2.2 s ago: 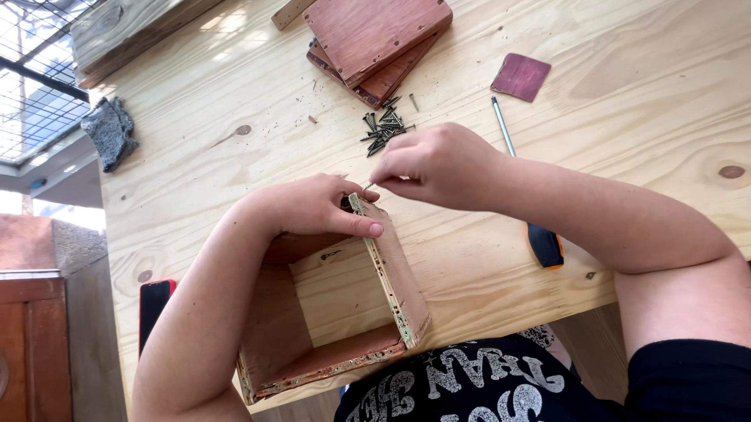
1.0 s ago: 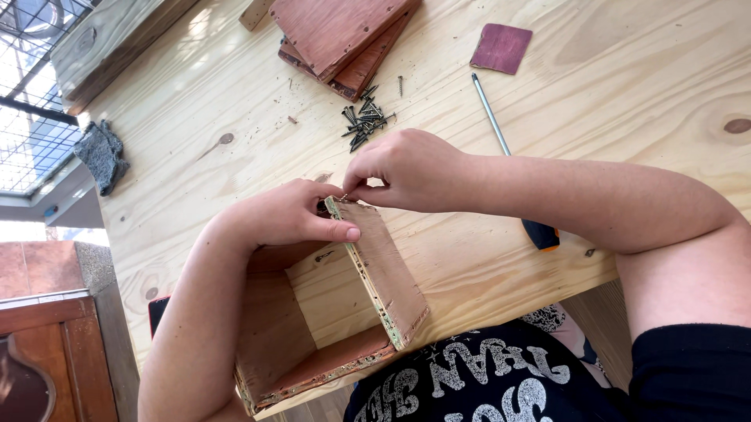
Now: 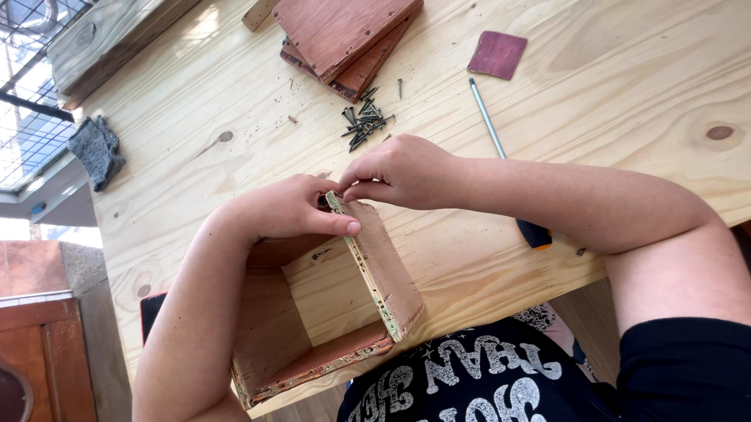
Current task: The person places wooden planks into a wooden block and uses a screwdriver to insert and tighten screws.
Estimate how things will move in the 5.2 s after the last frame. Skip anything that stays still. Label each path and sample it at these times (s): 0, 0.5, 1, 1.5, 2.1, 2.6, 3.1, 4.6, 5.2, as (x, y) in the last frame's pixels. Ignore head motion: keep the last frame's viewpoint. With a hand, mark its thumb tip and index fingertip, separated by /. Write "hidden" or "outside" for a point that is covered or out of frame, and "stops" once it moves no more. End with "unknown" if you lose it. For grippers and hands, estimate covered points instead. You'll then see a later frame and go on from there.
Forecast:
black and orange screwdriver: (501, 152) (497, 171) (510, 94) (471, 125) (462, 130) (456, 136) (452, 140) (471, 125) (456, 174)
right hand: (343, 193)/(339, 186) (520, 231)/(517, 182) (619, 15)/(619, 22) (547, 53)/(555, 60) (537, 64)/(542, 71) (525, 78)/(520, 88) (515, 80)/(516, 99) (559, 53)/(542, 71) (476, 129)/(480, 106)

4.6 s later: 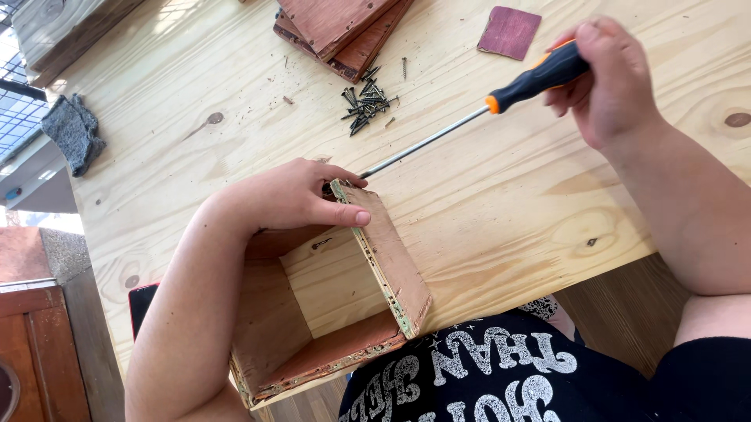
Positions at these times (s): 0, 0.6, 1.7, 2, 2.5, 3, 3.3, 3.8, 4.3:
black and orange screwdriver: (482, 110) (464, 162) (502, 138) (502, 138) (502, 138) (502, 138) (482, 158) (508, 117) (494, 112)
open wooden box: (325, 292) (313, 299) (340, 284) (348, 280) (345, 283) (337, 288) (334, 288) (340, 286) (340, 285)
small metal screw: hidden hidden (383, 162) (372, 181) (363, 183) (367, 186) stops
left hand: (368, 219)/(364, 189) (367, 226)/(356, 208) (375, 225)/(365, 186) stops
right hand: (579, 32)/(559, 52) (485, 114)/(490, 90) (397, 150)/(396, 149) (385, 169)/(383, 176) (373, 180)/(366, 173) (403, 147)/(395, 107) (537, 140)/(522, 119) (557, 51)/(567, 60) (553, 56)/(564, 65)

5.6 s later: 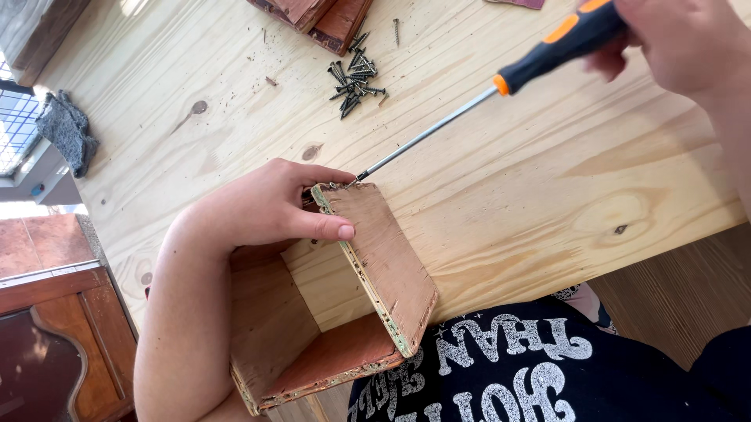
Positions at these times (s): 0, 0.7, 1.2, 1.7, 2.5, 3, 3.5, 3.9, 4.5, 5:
black and orange screwdriver: (490, 91) (489, 91) (491, 81) (503, 76) (495, 83) (488, 96) (481, 94) (476, 97) (476, 101) (472, 96)
open wooden box: (329, 297) (316, 300) (295, 308) (291, 315) (289, 313) (292, 311) (291, 318) stops
small metal screw: (351, 183) (346, 184) (329, 193) (322, 201) stops
left hand: (353, 234)/(353, 181) (350, 231)/(349, 180) (341, 238)/(339, 201) (338, 245)/(320, 217) (336, 241)/(323, 219) (338, 238)/(332, 214) (335, 244)/(334, 213) stops
right hand: (617, 2)/(579, 31) outside/(586, 25) (607, 17)/outside outside outside/(595, 7) outside/(596, 17) (607, 13)/outside (600, 10)/(573, 5) outside/(577, 8) (608, 14)/outside

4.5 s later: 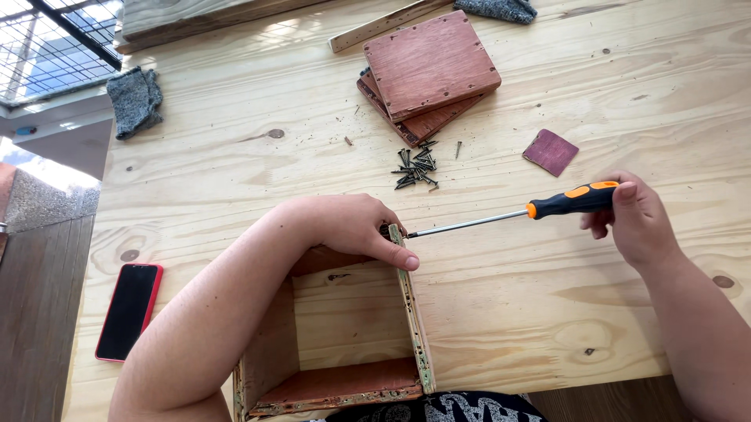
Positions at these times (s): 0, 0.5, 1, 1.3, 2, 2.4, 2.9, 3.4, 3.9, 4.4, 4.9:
right hand: (628, 182)/(592, 185) (615, 195)/(586, 176) (604, 198)/(588, 174) (603, 199)/(586, 174) (605, 188)/(597, 181) (617, 187)/(601, 185) (616, 186)/(598, 184) (604, 194)/(591, 190) (602, 188)/(588, 194) (601, 205)/(589, 185) (596, 203)/(584, 183)

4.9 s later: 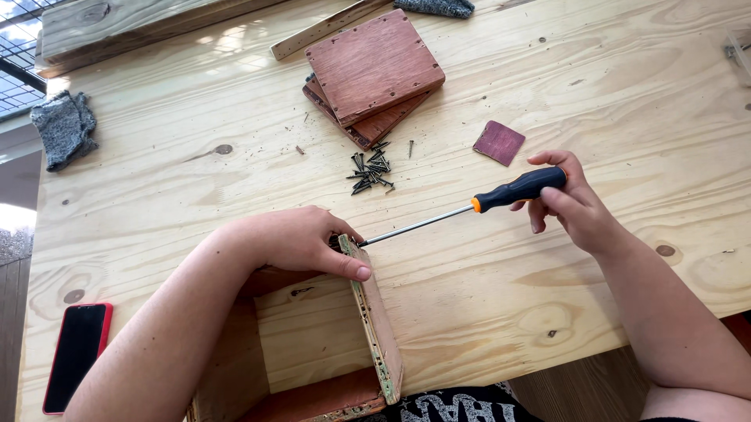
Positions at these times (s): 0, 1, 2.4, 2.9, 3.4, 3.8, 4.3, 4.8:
black and orange screwdriver: (467, 207) (466, 208) (485, 226) (471, 236) stops
open wooden box: (298, 338) (298, 337) (294, 346) (290, 353) (306, 348) (297, 356) (296, 354) (289, 349)
small metal screw: (411, 149) (411, 149) (411, 149) (411, 149) (412, 156) (413, 161) (414, 168) (380, 233)
left hand: (369, 277)/(357, 249) (373, 275)/(358, 243) (368, 276)/(359, 249) (361, 285)/(345, 247) (361, 289)/(353, 238) (348, 298)/(345, 254) (350, 295)/(346, 249) (368, 288)/(353, 248)
right hand: (546, 188)/(533, 169) (551, 184)/(535, 170) (536, 183)/(532, 188) (473, 201)/(466, 184) (422, 155)/(414, 148) (425, 153)/(426, 153) (423, 174)/(421, 170) (385, 236)/(381, 233)

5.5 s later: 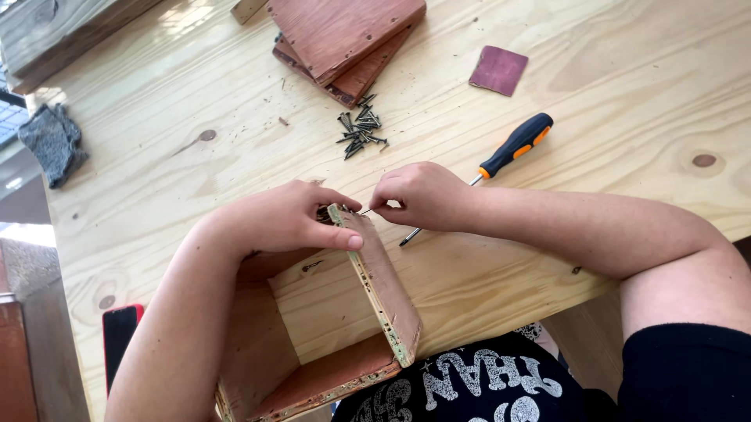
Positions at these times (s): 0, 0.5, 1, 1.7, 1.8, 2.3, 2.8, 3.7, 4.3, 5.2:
black and orange screwdriver: (476, 179) (476, 179) (476, 179) (476, 179) (476, 179) (476, 179) (476, 179) (485, 175) (472, 154) (469, 155)
open wooden box: (315, 312) (327, 306) (323, 308) (298, 323) (300, 323) (293, 330) (295, 328) (303, 315) (317, 308) (318, 309)
left hand: (371, 241)/(356, 208) (367, 243)/(361, 207) (368, 244)/(359, 208) (355, 255)/(345, 222) (354, 256)/(344, 223) (352, 260)/(338, 230) (354, 258)/(344, 230) (358, 247)/(350, 212) (358, 245)/(356, 212) (361, 246)/(357, 212)
right hand: (378, 203)/(385, 207) (383, 204)/(392, 209) (377, 208)/(372, 202) (388, 211)/(387, 205) (395, 211)/(398, 206) (376, 210)/(378, 215) (367, 216)/(366, 217) (541, 155)/(525, 126) (531, 126)/(529, 103) (530, 127)/(527, 101)

